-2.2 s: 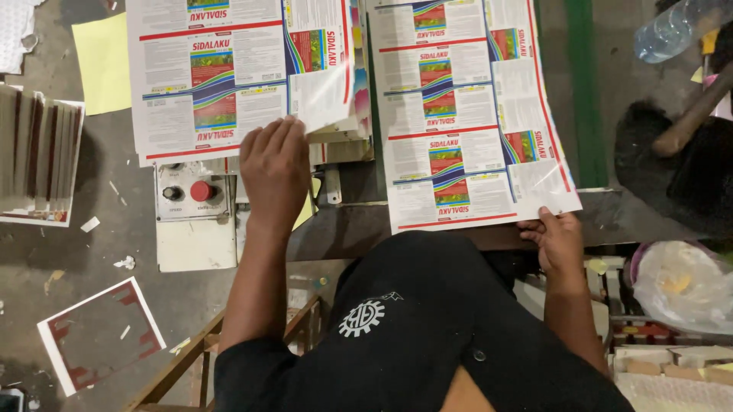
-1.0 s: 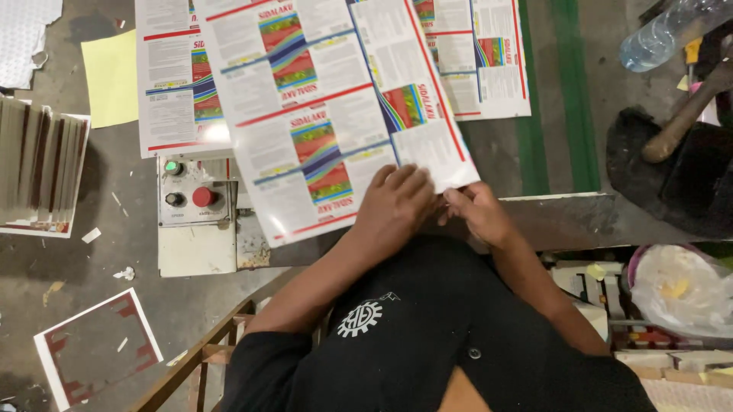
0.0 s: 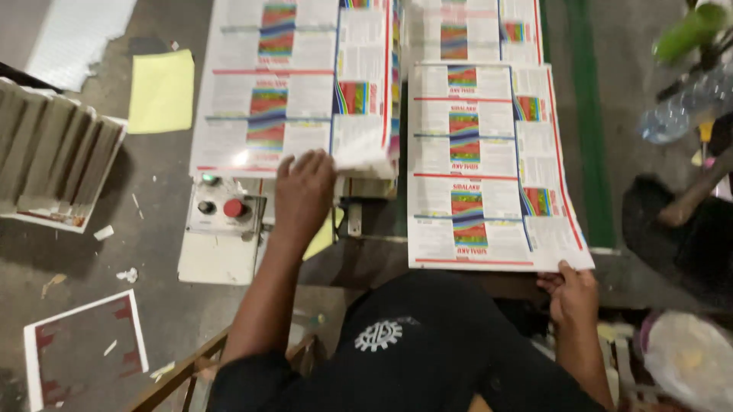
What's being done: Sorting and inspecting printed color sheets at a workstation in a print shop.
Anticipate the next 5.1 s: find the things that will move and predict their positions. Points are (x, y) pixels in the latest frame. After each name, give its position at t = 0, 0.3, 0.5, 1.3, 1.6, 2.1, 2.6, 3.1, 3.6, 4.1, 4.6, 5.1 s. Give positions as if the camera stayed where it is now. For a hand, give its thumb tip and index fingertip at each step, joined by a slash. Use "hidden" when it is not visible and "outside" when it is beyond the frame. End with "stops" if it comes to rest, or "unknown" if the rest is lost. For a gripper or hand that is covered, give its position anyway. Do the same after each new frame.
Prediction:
printed label sheet: (488, 164) (479, 165) (477, 143) (507, 77) (507, 77) (507, 77) (507, 77) hidden hidden hidden hidden hidden
printed label sheet: (295, 74) (299, 78) (301, 80) (388, 126) (437, 143) (495, 157) (485, 149) (477, 101) outside stops
printed label sheet: hidden hidden hidden (248, 72) (248, 72) (248, 72) (248, 72) (304, 67) (332, 102) (453, 118) (492, 171) (477, 148)
printed label sheet: hidden hidden hidden hidden hidden hidden hidden hidden (276, 50) (276, 50) (276, 50) (293, 28)
left hand: (330, 173)/(328, 161) (336, 162)/(331, 155) (336, 164)/(332, 158) (469, 256)/(467, 227) (399, 201)/(388, 170) (352, 182)/(331, 142) (344, 168)/(335, 149) (335, 163)/(335, 151) (431, 209)/(433, 188) (391, 197)/(388, 176) (330, 159)/(327, 144) (326, 156)/(327, 150)
right hand: (562, 265)/(561, 255) (551, 262)/(547, 256) (541, 237)/(539, 228) (475, 228)/(464, 213) (525, 228)/(520, 215) (554, 245)/(550, 237) (545, 252)/(541, 245) (530, 189)/(524, 186) (486, 223)/(480, 207) (539, 229)/(536, 224) (556, 267)/(553, 261) (529, 245)/(526, 238)

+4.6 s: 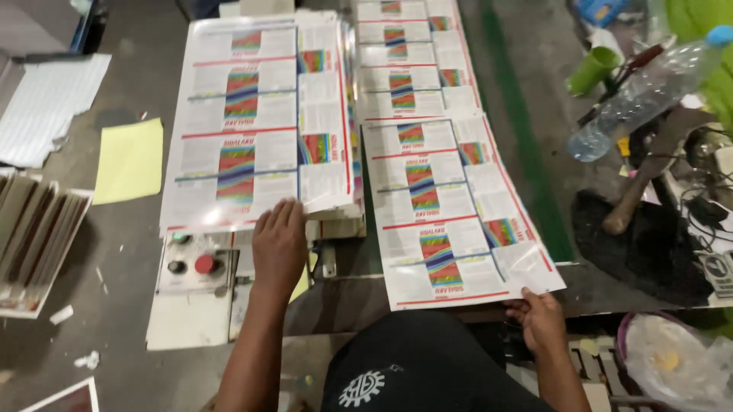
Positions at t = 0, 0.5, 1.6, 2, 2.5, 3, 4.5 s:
printed label sheet: (452, 208) (435, 190) (441, 107) (441, 107) hidden hidden hidden
printed label sheet: (261, 120) (257, 120) (343, 166) (420, 166) (442, 187) (429, 161) (410, 65)
printed label sheet: hidden hidden (217, 163) (217, 163) (217, 163) (259, 153) (451, 200)
left hand: (301, 217)/(298, 204) (298, 215)/(298, 209) (423, 272)/(419, 254) (331, 225)/(315, 202) (309, 220)/(298, 204) (301, 220)/(301, 212) (312, 229)/(296, 206)
right hand: (527, 288)/(524, 283) (499, 271)/(496, 265) (437, 249)/(427, 243) (507, 255)/(503, 249) (527, 280)/(523, 272) (497, 231)/(493, 227) (524, 279)/(518, 271)

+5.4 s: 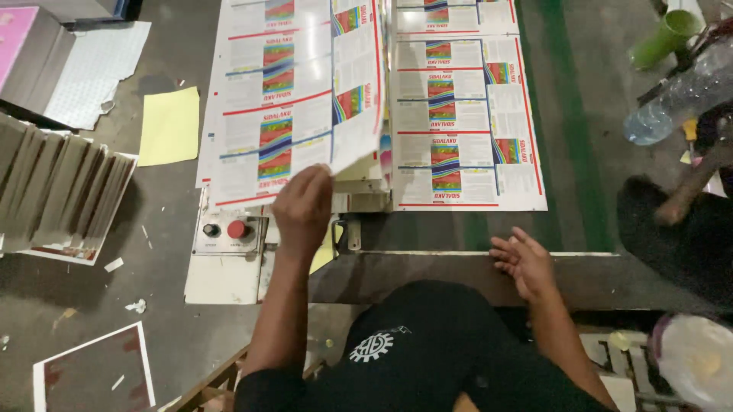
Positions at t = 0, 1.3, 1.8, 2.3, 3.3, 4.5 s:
printed label sheet: (298, 92) (480, 172) (468, 157) (461, 120) (461, 120) hidden
printed label sheet: hidden (292, 104) (301, 116) (309, 116) (456, 151) (452, 119)
printed label sheet: hidden hidden hidden (208, 100) (208, 100) (278, 91)
left hand: (327, 177)/(326, 169) (322, 181)/(321, 168) (336, 188)/(334, 180) (370, 202)/(367, 196) (353, 194)/(324, 162) (324, 173)/(322, 168)
right hand: (518, 238)/(519, 228) (545, 265)/(542, 257) (524, 243)/(522, 235) (502, 241)/(499, 228) (547, 256)/(544, 250) (524, 235)/(526, 224)

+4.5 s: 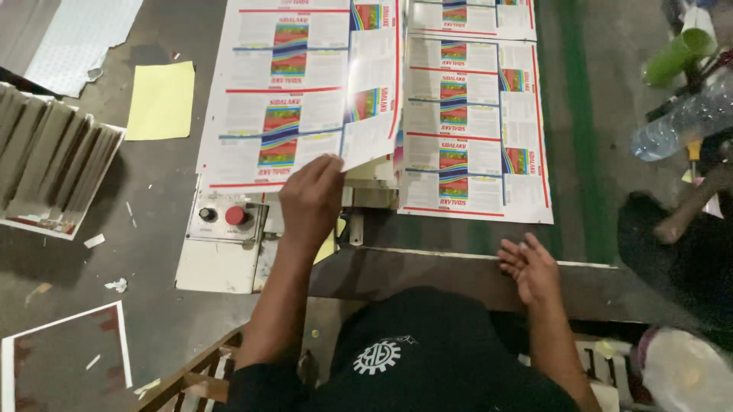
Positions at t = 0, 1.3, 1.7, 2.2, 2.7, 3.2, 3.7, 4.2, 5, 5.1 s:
printed label sheet: (304, 82) (491, 188) (488, 176) (488, 132) (488, 132) (488, 132) (488, 132) (488, 132) hidden hidden
printed label sheet: hidden (304, 78) (322, 125) (324, 116) (385, 140) (469, 158) (482, 189) (475, 176) (499, 98) (499, 98)
printed label sheet: hidden hidden hidden (233, 104) (233, 104) (233, 104) (290, 85) (311, 115) (362, 138) (376, 141)
left hand: (337, 170)/(336, 165) (324, 179)/(324, 164) (339, 186)/(339, 178) (338, 197)/(340, 183) (456, 256)/(456, 231) (364, 199)/(339, 158) (341, 172)/(338, 167) (350, 188)/(347, 181) (441, 249)/(441, 233) (453, 256)/(451, 235)
right hand: (524, 244)/(526, 232) (553, 282)/(552, 271) (535, 273)/(531, 264) (533, 247)/(536, 234) (477, 234)/(469, 224) (537, 262)/(532, 256) (541, 286)/(536, 281) (523, 274)/(519, 268) (463, 248)/(454, 234) (471, 238)/(458, 227)

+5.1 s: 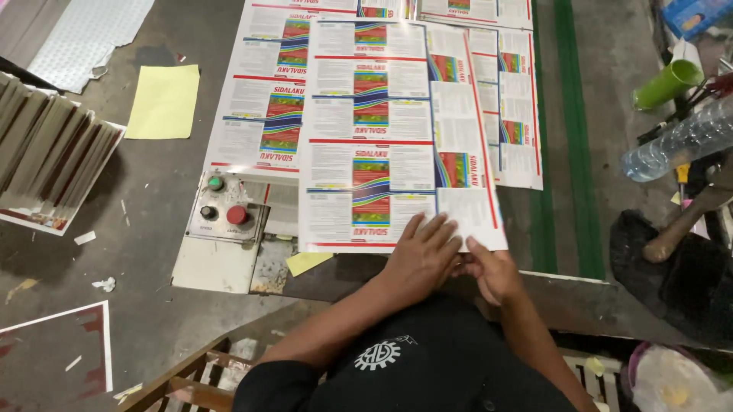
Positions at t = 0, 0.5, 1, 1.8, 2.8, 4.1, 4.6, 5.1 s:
printed label sheet: (395, 135) (465, 165) (480, 199) (481, 133) (481, 133) hidden hidden hidden
printed label sheet: (266, 80) (266, 80) (318, 95) (337, 108) (493, 175) (526, 57) stops
printed label sheet: hidden hidden hidden (238, 82) (238, 82) (362, 116) (447, 151) (491, 188)
left hand: (454, 259)/(453, 239) (379, 211)/(355, 169) (351, 182)/(352, 170) (371, 206)/(371, 193) (352, 196)/(341, 169) (395, 217)/(398, 202) (409, 211)/(405, 188) (352, 198)/(343, 166)
right hand: (471, 245)/(458, 235) (538, 269)/(536, 260) (538, 296)/(536, 289) (513, 258)/(511, 249) (551, 282)/(549, 272) (496, 255)/(493, 243) (519, 250)/(514, 243) (542, 291)/(540, 284)

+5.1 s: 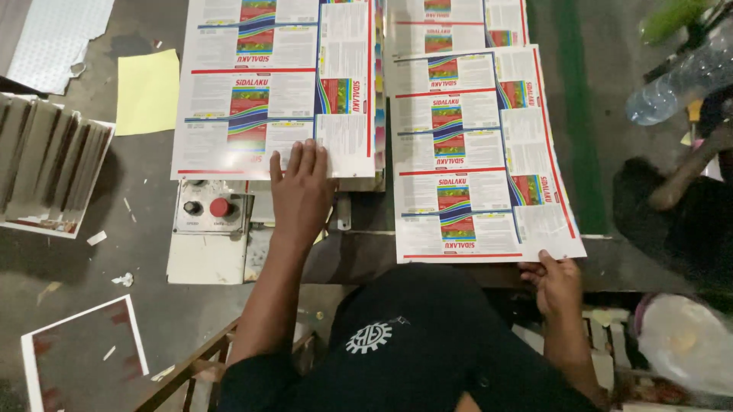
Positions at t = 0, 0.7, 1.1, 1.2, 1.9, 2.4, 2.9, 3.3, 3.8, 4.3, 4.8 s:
printed label sheet: (475, 154) (473, 135) (481, 99) (481, 99) hidden hidden hidden hidden hidden hidden hidden
printed label sheet: (277, 71) (298, 89) (307, 90) (325, 99) (447, 134) (477, 154) (472, 148) (471, 112) (499, 71) stops
printed label sheet: hidden hidden hidden (210, 94) (210, 94) (290, 92) (298, 100) (301, 93) (362, 116) (441, 134) (478, 156)
left hand: (332, 180)/(318, 147) (326, 176)/(325, 163) (338, 177)/(339, 161) (372, 190)/(370, 174) (357, 194)/(337, 161) (326, 167)/(325, 155) (337, 180)/(335, 169) (336, 179)/(335, 166) (443, 231)/(442, 211) (359, 184)/(352, 158) (331, 171)/(324, 147)
right hand: (543, 252)/(542, 245) (524, 236)/(521, 231) (502, 230)/(500, 216) (487, 228)/(484, 212) (536, 231)/(531, 225) (547, 257)/(542, 252) (540, 250)/(535, 245) (534, 218)/(536, 206) (457, 227)/(448, 223) (542, 234)/(539, 227) (558, 261)/(556, 251)

